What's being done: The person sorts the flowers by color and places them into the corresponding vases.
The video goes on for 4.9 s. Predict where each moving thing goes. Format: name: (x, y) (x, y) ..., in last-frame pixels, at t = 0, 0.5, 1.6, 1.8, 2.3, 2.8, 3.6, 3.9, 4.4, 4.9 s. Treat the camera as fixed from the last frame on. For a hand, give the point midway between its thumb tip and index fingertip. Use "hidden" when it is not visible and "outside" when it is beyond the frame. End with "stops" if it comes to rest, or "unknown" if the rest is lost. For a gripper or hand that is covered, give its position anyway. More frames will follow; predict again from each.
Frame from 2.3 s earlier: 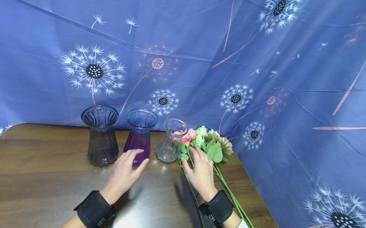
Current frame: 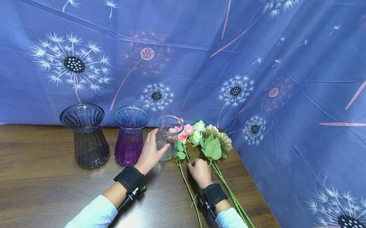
pink-red rose with short leafy stem: (185, 147) (186, 147) (199, 136) (201, 135) (210, 124) (215, 109) (216, 81) (213, 78) (209, 79) (205, 82)
right hand: (193, 166) (194, 166) (202, 152) (203, 149) (206, 137) (210, 120) (208, 91) (205, 87) (201, 89) (197, 93)

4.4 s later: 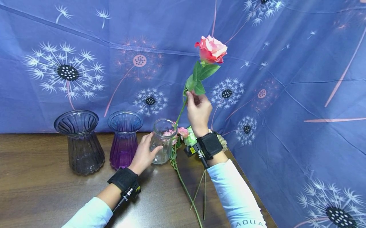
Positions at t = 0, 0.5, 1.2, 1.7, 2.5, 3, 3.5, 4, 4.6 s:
pink-red rose with short leafy stem: (196, 82) (192, 84) (187, 93) (183, 104) (181, 110) (179, 113) (175, 117) (173, 119) (171, 121)
right hand: (192, 92) (188, 96) (183, 107) (180, 114) (179, 119) (178, 121) (177, 122) (175, 124) (172, 126)

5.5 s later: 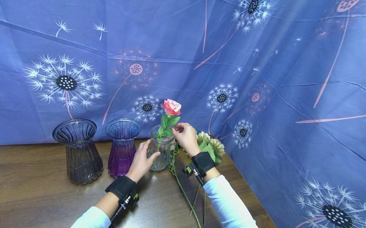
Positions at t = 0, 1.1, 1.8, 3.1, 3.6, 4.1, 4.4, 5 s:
long pale pink peony stem with bud: (174, 174) (174, 174) (174, 174) (174, 173) (174, 172) (175, 171) (177, 170) (179, 166)
right hand: (176, 129) (185, 149) (186, 168) (180, 181) (180, 182) (181, 180) (182, 178) (183, 174)

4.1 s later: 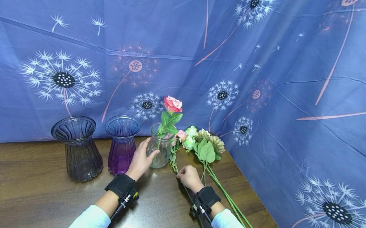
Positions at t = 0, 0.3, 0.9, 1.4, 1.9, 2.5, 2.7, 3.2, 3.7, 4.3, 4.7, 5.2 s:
long pale pink peony stem with bud: (176, 169) (177, 168) (180, 164) (182, 160) (185, 153) (190, 140) (191, 136) (196, 123) (201, 106) (206, 81) (206, 69) (204, 61)
right hand: (181, 178) (182, 176) (184, 172) (186, 167) (189, 161) (194, 153) (194, 148) (199, 135) (203, 118) (205, 94) (204, 83) (200, 74)

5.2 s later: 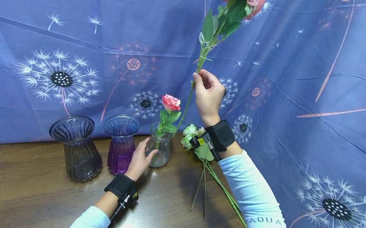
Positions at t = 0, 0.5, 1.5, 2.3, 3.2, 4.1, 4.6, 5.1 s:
long pale pink peony stem with bud: (202, 59) (201, 58) (190, 64) (184, 74) (179, 91) (174, 102) stops
right hand: (199, 71) (198, 70) (189, 75) (183, 86) (178, 103) (173, 113) stops

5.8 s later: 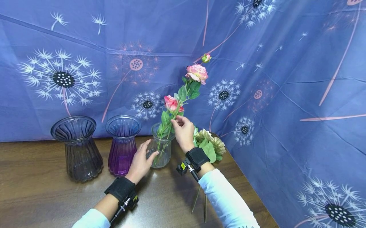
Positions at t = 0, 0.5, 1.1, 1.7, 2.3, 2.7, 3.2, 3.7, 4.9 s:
left hand: (156, 147) (156, 147) (156, 147) (158, 146) (147, 147) (133, 149) (119, 148) (114, 144) (117, 142)
right hand: (176, 118) (178, 119) (180, 128) (177, 134) (183, 134) (188, 135) (197, 137) (206, 143) (213, 166)

